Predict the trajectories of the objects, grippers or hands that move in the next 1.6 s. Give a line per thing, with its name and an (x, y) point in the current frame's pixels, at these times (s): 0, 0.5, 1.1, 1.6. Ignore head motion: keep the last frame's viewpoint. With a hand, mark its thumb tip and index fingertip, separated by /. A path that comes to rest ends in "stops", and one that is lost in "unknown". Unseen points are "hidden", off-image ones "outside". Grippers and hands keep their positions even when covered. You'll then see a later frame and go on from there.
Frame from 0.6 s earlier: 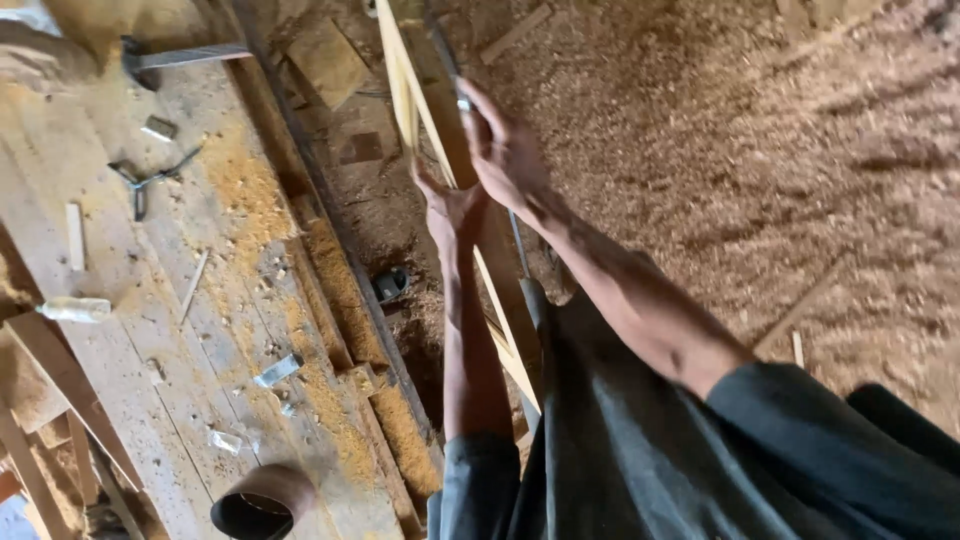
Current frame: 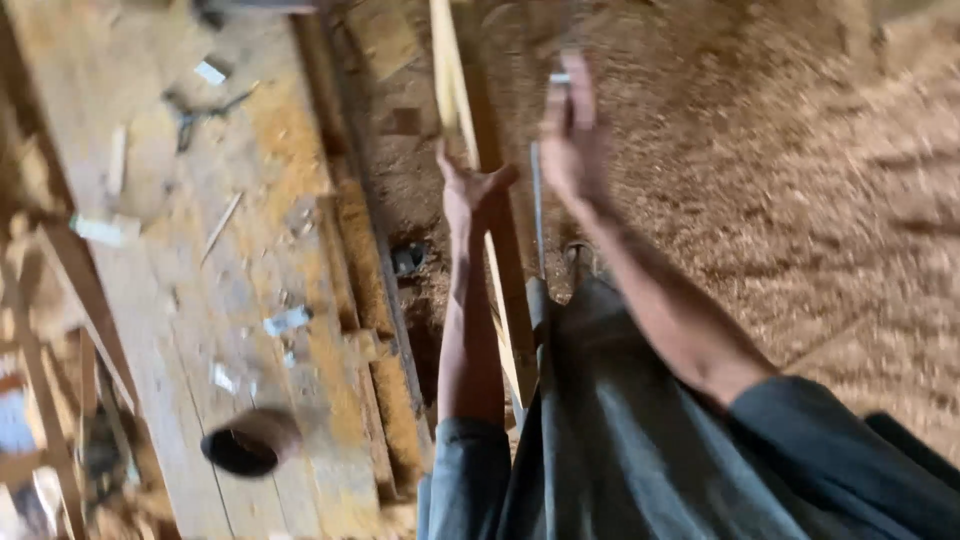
light wooden rectangular frame: (483, 202) (385, 194) (246, 221) (177, 238)
wood-handled chisel: (561, 75) (621, 115) (657, 139) (490, 26)
left hand: (514, 171)/(433, 136) (361, 193)/(339, 181) (190, 216)/(182, 233) (189, 195)/(137, 182)
right hand: (561, 90)/(574, 51) (716, 289)/(721, 305) (649, 152)/(656, 136) (488, 43)/(491, 19)

